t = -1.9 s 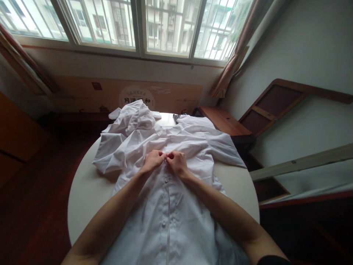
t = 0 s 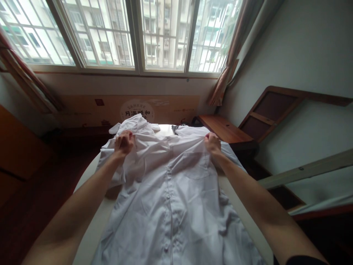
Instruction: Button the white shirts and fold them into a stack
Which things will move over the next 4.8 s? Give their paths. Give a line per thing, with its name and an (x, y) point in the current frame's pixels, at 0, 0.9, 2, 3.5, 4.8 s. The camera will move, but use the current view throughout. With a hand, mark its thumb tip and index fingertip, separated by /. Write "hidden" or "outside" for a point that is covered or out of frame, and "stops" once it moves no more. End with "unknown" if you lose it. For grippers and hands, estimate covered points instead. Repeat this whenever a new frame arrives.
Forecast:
white button-up shirt: (170, 188) (171, 178) (173, 184) (173, 186) (171, 187)
left hand: (134, 136)/(133, 135) (157, 163)/(159, 155) (171, 176)/(170, 177) (168, 173)/(168, 178) unknown
right hand: (206, 137)/(205, 137) (178, 178)/(175, 167) (177, 174)/(175, 175) (172, 177)/(171, 177) (170, 175)/(171, 177)

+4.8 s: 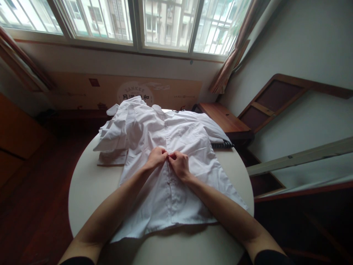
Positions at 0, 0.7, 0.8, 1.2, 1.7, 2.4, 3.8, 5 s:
white button-up shirt: (169, 166) (169, 166) (169, 166) (169, 165) (169, 156) stops
right hand: (169, 156)/(169, 158) (172, 153)/(172, 153) (177, 152)/(179, 149) (206, 160)/(213, 153) (207, 147)/(208, 143) (172, 173)/(174, 171) (172, 171)/(168, 172) (170, 169)/(169, 173)

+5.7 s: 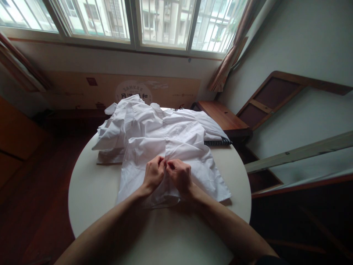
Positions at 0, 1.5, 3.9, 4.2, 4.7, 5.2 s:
white button-up shirt: (166, 152) (167, 160) (170, 163) (169, 164) (167, 163) (169, 165)
left hand: (165, 160)/(166, 165) (154, 208)/(149, 214) (124, 139)/(135, 131) (125, 140)/(132, 131) (129, 128)/(140, 121) (129, 126)/(134, 129)
right hand: (170, 164)/(167, 168) (203, 205)/(198, 209) unknown

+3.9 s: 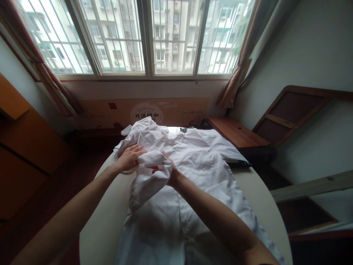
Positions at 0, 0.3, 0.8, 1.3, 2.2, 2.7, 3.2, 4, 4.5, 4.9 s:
left hand: (136, 161)/(146, 152) (137, 161)/(144, 151) (141, 149)/(152, 143) (141, 148)/(145, 150) (140, 135)/(139, 133) (134, 141)/(124, 144) (133, 140)/(128, 141) (156, 192)/(164, 176) stops

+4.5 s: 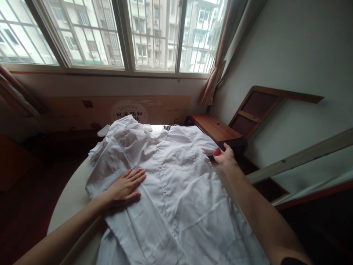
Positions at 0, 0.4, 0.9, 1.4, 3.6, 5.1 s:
left hand: (140, 194)/(147, 176) (140, 194)/(147, 176) (152, 179)/(150, 164) (185, 151)/(185, 148) (171, 226)/(177, 224) (166, 238)/(174, 227)

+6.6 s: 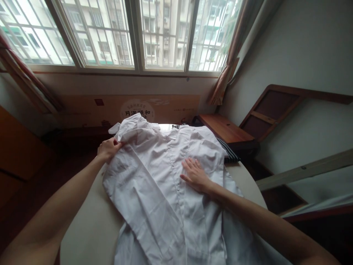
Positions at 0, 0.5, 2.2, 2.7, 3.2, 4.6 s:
white button-up shirt: (174, 188) (176, 186) (188, 188) (187, 181) (185, 176) (190, 184)
left hand: (124, 144)/(117, 146) (124, 148)/(121, 146) (166, 141)/(167, 143) (160, 152)/(158, 141) (159, 154)/(160, 144) (159, 133)/(159, 128)
right hand: (179, 177)/(180, 164) (116, 264)/outside unknown

